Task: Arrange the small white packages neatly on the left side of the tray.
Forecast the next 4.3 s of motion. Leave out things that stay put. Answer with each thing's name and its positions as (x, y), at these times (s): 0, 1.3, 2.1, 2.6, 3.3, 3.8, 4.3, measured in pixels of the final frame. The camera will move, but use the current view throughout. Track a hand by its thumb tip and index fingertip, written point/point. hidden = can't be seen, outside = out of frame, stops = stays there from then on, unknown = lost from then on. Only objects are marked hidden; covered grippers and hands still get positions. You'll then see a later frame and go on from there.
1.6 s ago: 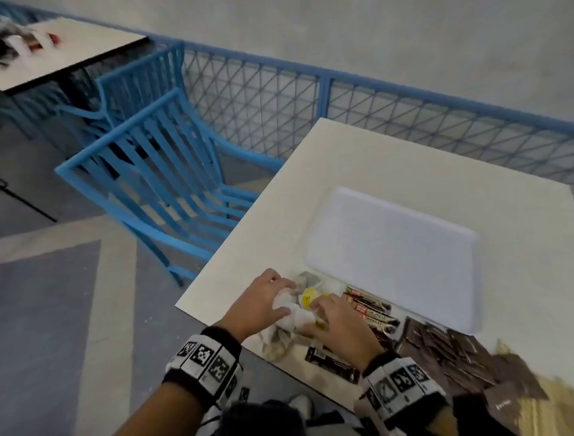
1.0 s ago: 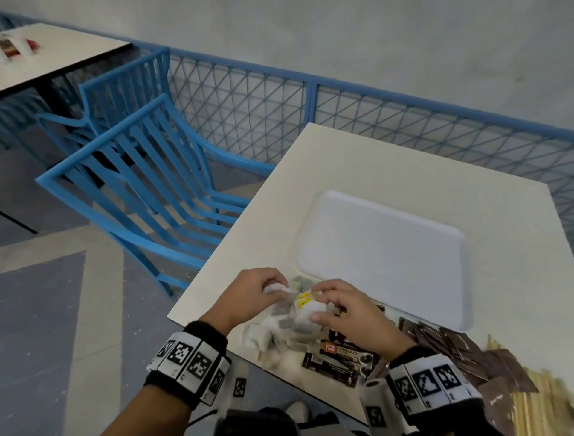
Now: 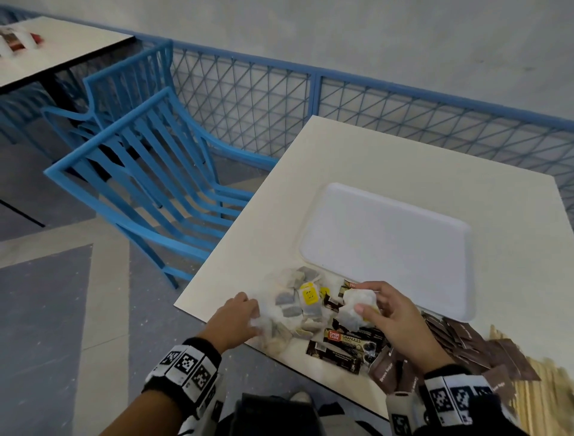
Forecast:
bunch of white tea bags: (357, 307) (355, 350) (343, 300) (368, 280) (364, 245) (306, 210) (285, 203)
white tea bag: hidden hidden hidden hidden hidden (358, 218) (339, 193)
left hand: (263, 329)/(257, 316) (305, 319)/(312, 311) (352, 293)/(353, 283) (354, 262)/(360, 263) (367, 225)/(378, 230) (315, 205)/(318, 200) (292, 198)/(292, 192)
right hand: (354, 308)/(355, 290) (353, 350)/(347, 322) (344, 309)/(341, 291) (383, 290)/(379, 277) (373, 240)/(385, 239) (363, 213)/(362, 214) (341, 191)/(350, 188)

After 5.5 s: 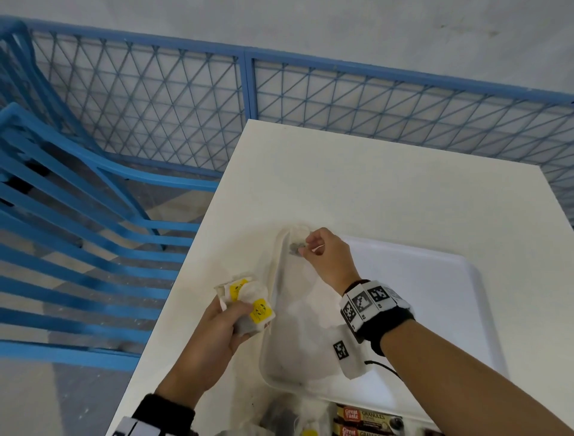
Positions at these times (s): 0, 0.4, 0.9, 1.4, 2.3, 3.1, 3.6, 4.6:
bunch of white tea bags: (246, 304) (248, 288) (248, 292) (282, 303) (261, 291) (264, 282) (264, 282) (246, 283)
tea bag with yellow tag: hidden (269, 302) (306, 294) (306, 284) (319, 240) (319, 235) stops
white tea bag: hidden hidden hidden hidden hidden hidden (300, 272) (294, 250)
left hand: (251, 301)/(255, 279) (263, 288)/(261, 265) (257, 284)/(260, 265) (289, 301)/(301, 290) (269, 288)/(273, 273) (275, 274)/(274, 260) (286, 281)/(282, 268) (262, 285)/(261, 267)
right hand: (300, 245)/(306, 241) (278, 288)/(278, 289) (305, 275)/(295, 273) (303, 272)/(301, 260) (324, 254)/(330, 249) (310, 241)/(306, 254) (300, 269)/(302, 272) (295, 261)/(310, 250)

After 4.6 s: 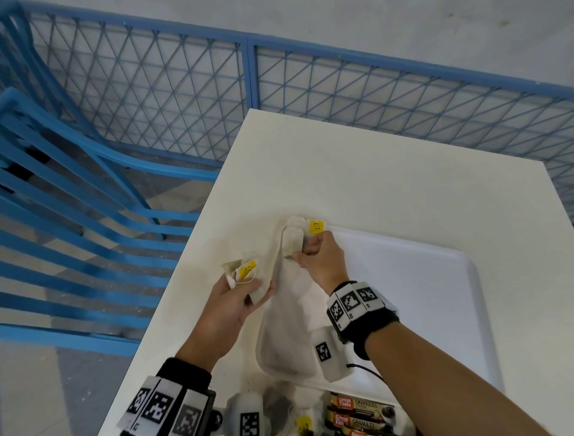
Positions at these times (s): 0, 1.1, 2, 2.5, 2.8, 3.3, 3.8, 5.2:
bunch of white tea bags: (244, 273) (246, 280) (262, 276) (255, 277) (252, 276) (234, 277) (242, 273) (259, 277)
white tea bag: hidden (300, 260) (315, 242) stops
tea bag with yellow tag: hidden hidden (273, 272) (275, 270) (287, 273) (293, 257) (291, 251) (290, 250)
left hand: (260, 276)/(259, 258) (257, 281)/(259, 277) (276, 277)/(277, 271) (276, 273)/(280, 269) (265, 265)/(273, 265) (241, 260)/(252, 260) (255, 271)/(262, 269) (282, 273)/(278, 270)
right hand: (293, 253)/(309, 243) (307, 268)/(311, 262) (319, 248)/(329, 243) (285, 283)/(283, 276) (291, 282)/(289, 277) (302, 264)/(301, 260) (297, 260)/(301, 258) (288, 294)/(286, 289)

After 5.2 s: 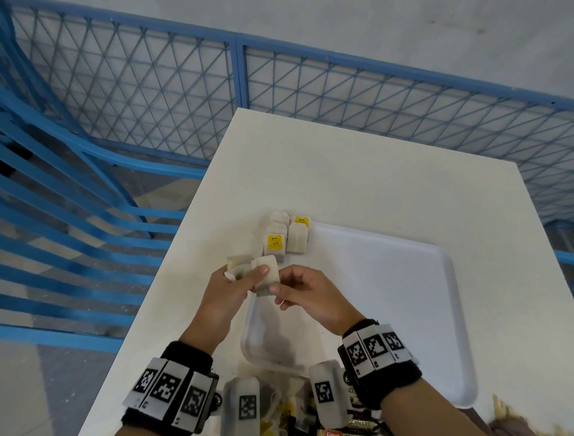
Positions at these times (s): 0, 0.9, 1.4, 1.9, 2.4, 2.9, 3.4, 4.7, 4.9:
white tea bag: (266, 273) (296, 247) (297, 241) stops
white tea bag: hidden (244, 274) (254, 280) (297, 262) (296, 256) (295, 257) (295, 258) (294, 265) (294, 265)
tea bag with yellow tag: hidden (221, 272) (235, 275) (253, 269) (273, 265) (269, 260) (275, 258) (272, 267) (272, 267)
left hand: (266, 266)/(263, 263) (252, 278)/(249, 268) (266, 282)/(265, 273) (260, 269)/(271, 264) (271, 260)/(267, 255) (261, 259)/(269, 257) (275, 263)/(277, 254) outside/(239, 395) outside/(250, 388)
right hand: (272, 286)/(270, 281) (299, 254)/(305, 253) (264, 281)/(257, 267) (301, 267)/(302, 267) (298, 263)/(303, 262) (298, 259)/(305, 259) (298, 260)/(306, 259) (285, 399)/(253, 384) (270, 396)/(252, 382)

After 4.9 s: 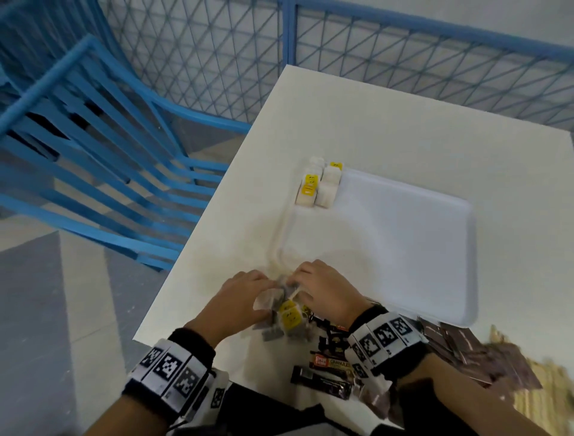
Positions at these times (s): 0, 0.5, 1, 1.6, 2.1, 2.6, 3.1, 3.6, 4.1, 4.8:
bunch of white tea bags: (282, 312) (279, 310) (274, 312) (287, 313) (295, 303) (290, 302) (285, 287) (283, 262) (267, 255) (274, 261)
left hand: (276, 312)/(281, 282) (235, 279)/(254, 274) (252, 297)/(257, 305) (264, 302)/(265, 281) (285, 282)/(302, 278) (301, 279)/(314, 287) (292, 253)/(307, 267) (281, 234)/(305, 246) (265, 230)/(287, 235) (289, 257)/(295, 250)
right hand: (297, 286)/(283, 277) (300, 298)/(292, 293) (281, 330)/(281, 283) (307, 310)/(310, 304) (300, 308)/(303, 299) (301, 286)/(303, 266) (311, 266)/(320, 263) (279, 301)/(281, 284) (316, 306)/(316, 301) (295, 259)/(289, 258)

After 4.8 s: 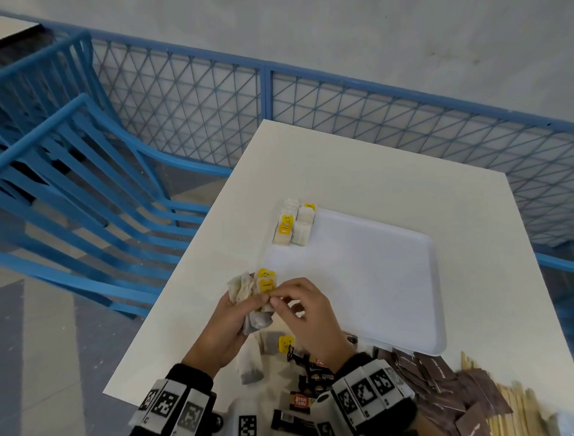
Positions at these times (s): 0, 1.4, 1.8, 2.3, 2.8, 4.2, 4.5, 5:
bunch of white tea bags: (252, 299) (230, 280) (237, 281) (243, 278) (248, 285) (245, 280) (244, 278) (249, 286)
tea bag with yellow tag: (266, 287) (279, 239) stops
tea bag with yellow tag: hidden (238, 263) (246, 265) (259, 260) (270, 262) (297, 233) stops
tea bag with yellow tag: hidden hidden hidden hidden hidden (260, 278) (265, 279) (270, 286)
left hand: (266, 294)/(272, 287) (247, 279)/(242, 270) (249, 278)/(250, 268) (261, 271)/(261, 271) (260, 274)/(266, 271) (254, 269)/(259, 263) (263, 267)/(262, 267) (269, 289)/(267, 274)
right hand: (272, 296)/(266, 295) (278, 244)/(294, 230) (280, 241)/(291, 229) (264, 260)/(266, 266) (266, 277)/(267, 276) (293, 239)/(303, 235) (274, 277)/(273, 280) (278, 299)/(270, 287)

